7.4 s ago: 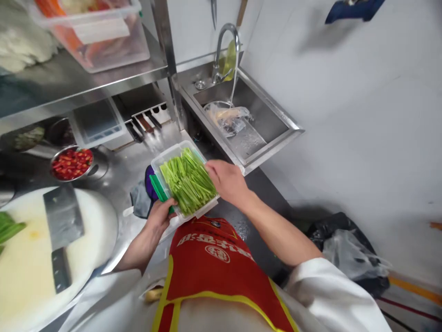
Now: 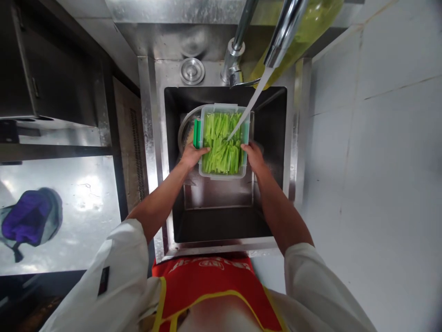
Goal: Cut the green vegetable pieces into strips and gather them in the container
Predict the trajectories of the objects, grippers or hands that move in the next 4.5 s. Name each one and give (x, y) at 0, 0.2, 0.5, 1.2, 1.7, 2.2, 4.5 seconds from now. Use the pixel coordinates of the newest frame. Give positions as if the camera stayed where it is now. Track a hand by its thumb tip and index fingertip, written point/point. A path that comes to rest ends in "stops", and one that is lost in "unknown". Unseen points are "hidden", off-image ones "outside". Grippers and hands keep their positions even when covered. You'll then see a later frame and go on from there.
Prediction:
left hand: (213, 149)/(208, 147) (213, 151)/(207, 148) (213, 151)/(208, 147) (211, 152)/(206, 141) (226, 174)/(223, 159) (215, 172)/(217, 174) (203, 162)/(199, 160)

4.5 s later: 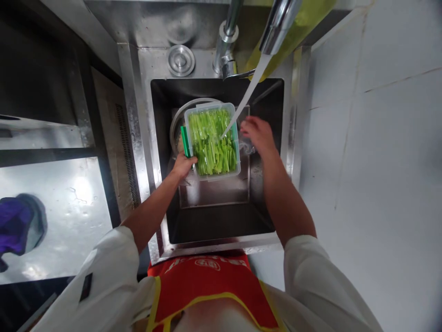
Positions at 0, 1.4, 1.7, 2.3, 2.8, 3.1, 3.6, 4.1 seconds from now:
clear plastic container of green vegetable strips: (213, 141) (91, 272) (32, 298) outside outside outside outside outside
left hand: (196, 160)/(192, 158) (60, 319)/(63, 307) outside outside outside outside outside outside
right hand: (243, 115)/(244, 110) (98, 268)/(111, 251) (34, 298)/(46, 286) outside outside/(15, 283) outside outside outside

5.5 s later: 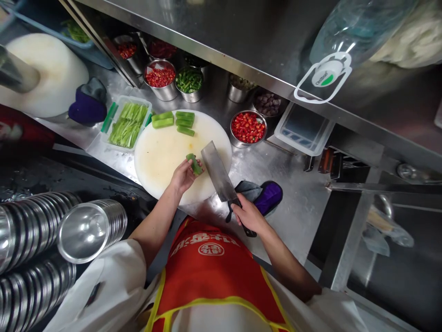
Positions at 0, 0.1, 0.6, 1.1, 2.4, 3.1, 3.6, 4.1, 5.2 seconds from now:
cleaver with black handle: (221, 178) (220, 178) (220, 178) (220, 177) (210, 175) (212, 177) (208, 171) (210, 175) (210, 170)
green vegetable piece: (195, 164) (194, 163) (198, 164) (200, 165) (203, 166) (203, 167) (203, 165) (206, 169) (209, 167)
left hand: (194, 160)/(194, 159) (195, 160)/(194, 160) (197, 162)/(191, 155) (195, 170)/(191, 172) (205, 177)/(206, 175) (203, 177)/(202, 177) (205, 177)/(206, 174) stops
right hand: (232, 204)/(228, 199) (232, 204)/(227, 198) (231, 205)/(227, 202) (230, 206)/(226, 202) (234, 217)/(229, 207) (237, 222)/(231, 212) (228, 207)/(225, 205) (235, 217)/(231, 211) (228, 204)/(227, 200)

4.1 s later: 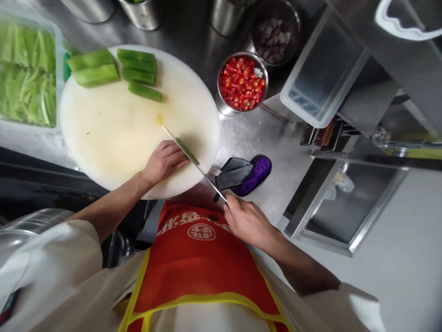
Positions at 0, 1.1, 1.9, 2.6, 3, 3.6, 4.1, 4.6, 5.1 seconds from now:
cleaver with black handle: (193, 162) (193, 153) (193, 152) (190, 149) (188, 147) (193, 154) (187, 148) (191, 152) (188, 181)
left hand: (188, 162)/(188, 158) (189, 162)/(191, 157) (186, 160)/(190, 156) (184, 158)/(189, 154) (181, 156)/(186, 152) (181, 156)/(186, 151) (181, 156)/(185, 152) (164, 153)/(168, 146) (178, 154)/(182, 152)
right hand: (227, 208)/(221, 199) (218, 193)/(215, 186) (219, 194)/(215, 186) (215, 190)/(214, 185) (221, 196)/(217, 190) (226, 200)/(223, 197) (216, 189)/(215, 188) (220, 211)/(207, 187) (204, 213)/(188, 198)

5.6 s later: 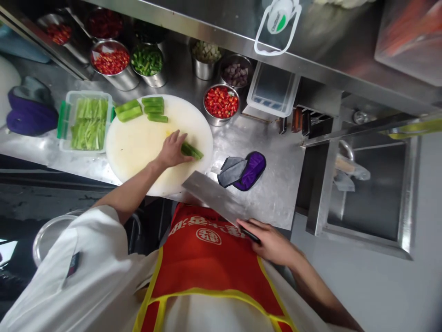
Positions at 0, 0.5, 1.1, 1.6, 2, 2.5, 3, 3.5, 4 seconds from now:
cleaver with black handle: (215, 200) (241, 195) (235, 175) (212, 150) (201, 151) (200, 150) stops
left hand: (193, 160)/(187, 136) (197, 155)/(190, 142) (201, 149)/(187, 138) (184, 160)/(192, 155) stops
right hand: (255, 242)/(233, 220) (263, 238)/(250, 217) (256, 212)/(245, 191) (234, 175)/(224, 168) (227, 175)/(227, 173) (223, 171)/(225, 170) stops

